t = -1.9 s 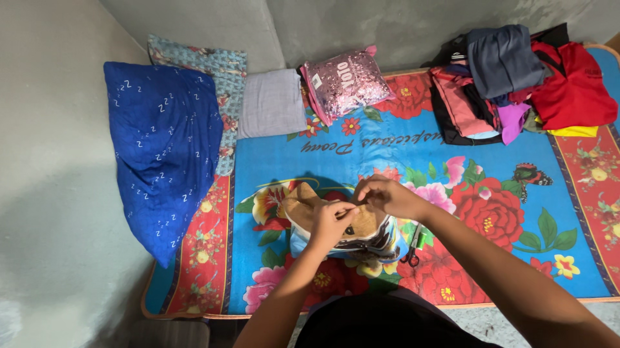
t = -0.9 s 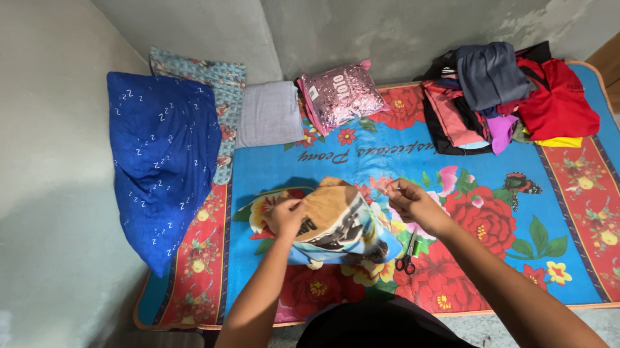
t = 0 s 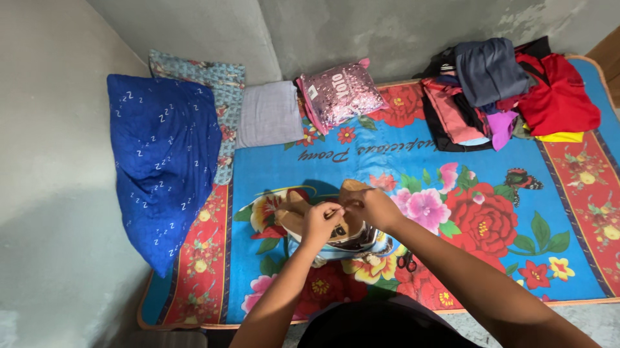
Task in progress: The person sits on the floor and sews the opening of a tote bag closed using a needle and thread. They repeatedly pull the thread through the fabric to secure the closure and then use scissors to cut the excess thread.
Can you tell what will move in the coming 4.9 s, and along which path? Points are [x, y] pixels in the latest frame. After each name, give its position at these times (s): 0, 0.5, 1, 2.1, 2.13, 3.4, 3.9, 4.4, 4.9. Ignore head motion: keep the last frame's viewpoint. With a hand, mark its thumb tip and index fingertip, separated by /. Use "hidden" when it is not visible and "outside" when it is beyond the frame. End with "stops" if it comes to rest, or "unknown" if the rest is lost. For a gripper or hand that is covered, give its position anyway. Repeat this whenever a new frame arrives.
sewing needle with thread: [346, 205] [347, 202] [356, 208] [350, 211] [350, 211] [357, 204] [391, 145] [424, 114] [341, 207]
left hand: [343, 211]/[339, 208] [340, 217]/[337, 214] [337, 214]/[334, 212] [342, 216]/[339, 212] [342, 216]/[340, 212] [355, 221]/[356, 213] [338, 221]/[338, 214] [331, 221]/[330, 215] [341, 222]/[338, 214]
right hand: [349, 211]/[347, 202] [348, 209]/[347, 204] [359, 215]/[356, 211] [354, 215]/[353, 210] [353, 215]/[353, 210] [360, 207]/[361, 203] [396, 138]/[394, 143] [422, 117]/[421, 120] [345, 217]/[342, 210]

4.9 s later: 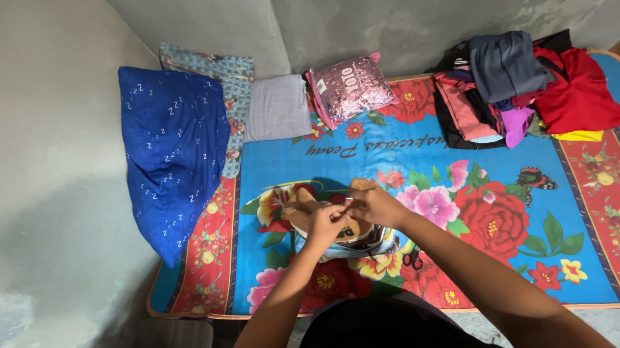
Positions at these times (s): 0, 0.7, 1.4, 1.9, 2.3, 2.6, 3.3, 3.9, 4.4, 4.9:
sewing needle with thread: [349, 201] [355, 197] [354, 203] [356, 205] [357, 205] [357, 205] [359, 208] [361, 208] [356, 207] [364, 195]
right hand: [353, 212]/[350, 204] [356, 204]/[357, 196] [362, 203]/[358, 202] [364, 204]/[355, 205] [362, 206]/[356, 206] [363, 206]/[359, 206] [364, 212]/[355, 211] [364, 209]/[359, 207] [362, 216]/[356, 206] [365, 198]/[365, 197]

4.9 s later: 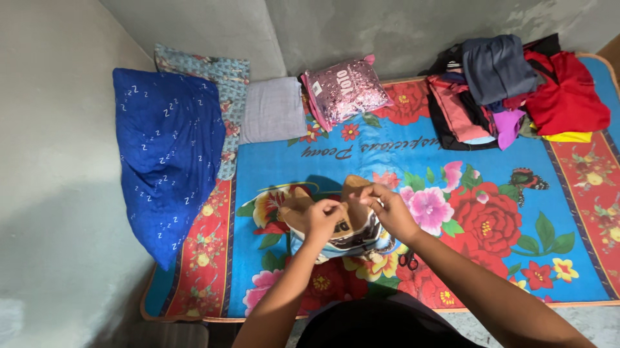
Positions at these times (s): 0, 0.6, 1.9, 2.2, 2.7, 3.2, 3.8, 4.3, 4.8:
sewing needle with thread: [360, 197] [403, 184] [349, 209] stops
left hand: [342, 207]/[340, 205] [307, 198]/[304, 196] [335, 209]/[333, 206] [335, 209]/[332, 206] [337, 211]/[335, 208] [337, 211]/[334, 208] [340, 214]/[339, 211] [342, 215]/[341, 210] [346, 217]/[347, 210]
right hand: [361, 200]/[362, 199] [398, 186]/[396, 188] [352, 213]/[355, 211] [352, 214]/[355, 211] [353, 215]/[354, 211] [354, 216]/[355, 212] [353, 216]/[351, 212] [351, 211]/[355, 208] [353, 213]/[358, 206]

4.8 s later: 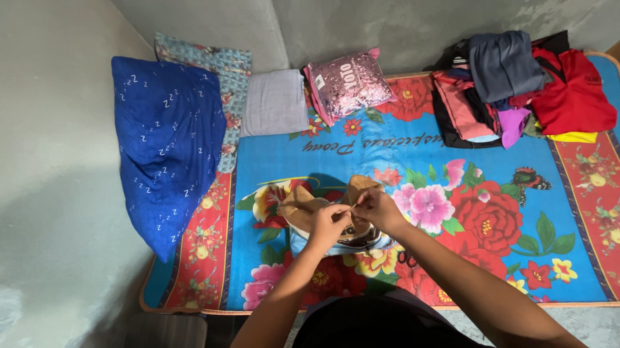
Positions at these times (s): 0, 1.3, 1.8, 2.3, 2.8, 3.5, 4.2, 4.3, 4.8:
sewing needle with thread: [354, 207] [456, 125] [472, 125] [439, 137] [345, 202] [343, 211] stops
left hand: [348, 214]/[348, 208] [329, 219]/[329, 214] [329, 225]/[327, 219] [336, 222]/[334, 217] [342, 222]/[339, 216] stops
right hand: [355, 211]/[360, 203] [455, 121]/[452, 126] [468, 121]/[465, 127] [437, 134]/[439, 135] [353, 200]/[347, 201] [355, 206]/[346, 209] [354, 214]/[348, 216] [356, 213]/[349, 215] [353, 211]/[346, 210]

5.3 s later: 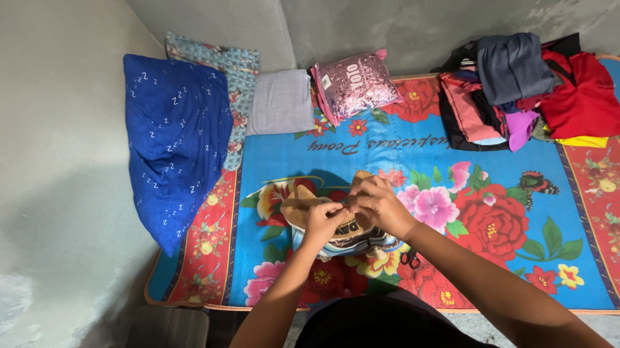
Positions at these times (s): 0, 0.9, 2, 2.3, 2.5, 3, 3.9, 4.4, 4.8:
sewing needle with thread: [349, 205] [420, 160] [353, 212] [350, 214] [354, 220] [354, 217] [352, 211] [354, 211] [370, 186]
left hand: [346, 211]/[344, 206] [307, 202]/[303, 201] [334, 212]/[332, 205] [339, 212]/[336, 206] [343, 221]/[342, 215] [341, 214]/[340, 210] [348, 216]/[346, 211] [348, 216]/[347, 209] [353, 216]/[352, 208]
right hand: [354, 212]/[349, 205] [420, 164]/[418, 164] [357, 217]/[358, 215] [355, 218]/[356, 217] [358, 225]/[359, 223] [359, 221]/[361, 220] [354, 213]/[355, 216] [355, 216]/[361, 213] [362, 195]/[363, 188]

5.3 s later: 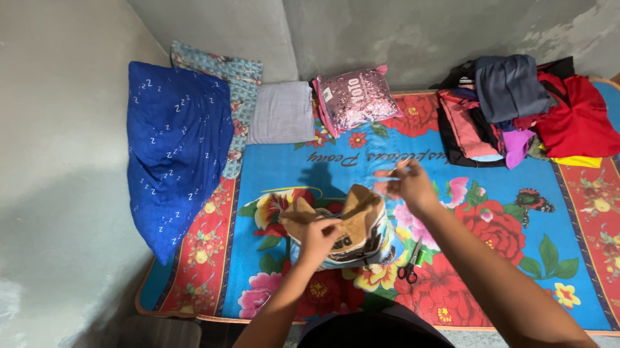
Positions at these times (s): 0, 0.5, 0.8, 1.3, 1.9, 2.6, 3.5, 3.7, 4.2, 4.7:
sewing needle with thread: [398, 171] [454, 150] [460, 150] [391, 174] [347, 215] [347, 221] [349, 215] [377, 191] [419, 170] [364, 214]
left hand: [341, 227]/[341, 220] [322, 230]/[319, 224] [326, 233]/[324, 227] [336, 229]/[334, 226] [342, 233]/[341, 228] [346, 233]/[344, 228] [344, 223]/[343, 219] [330, 217]/[330, 215] [308, 214]/[308, 213] [324, 222]/[325, 215]
right hand: [400, 164]/[398, 169] [451, 146]/[447, 152] [458, 147]/[453, 151] [391, 179]/[388, 175] [358, 216]/[346, 218] [357, 226]/[348, 226] [352, 217]/[352, 213] [381, 185]/[380, 187] [416, 172]/[418, 172] [360, 220]/[359, 218]

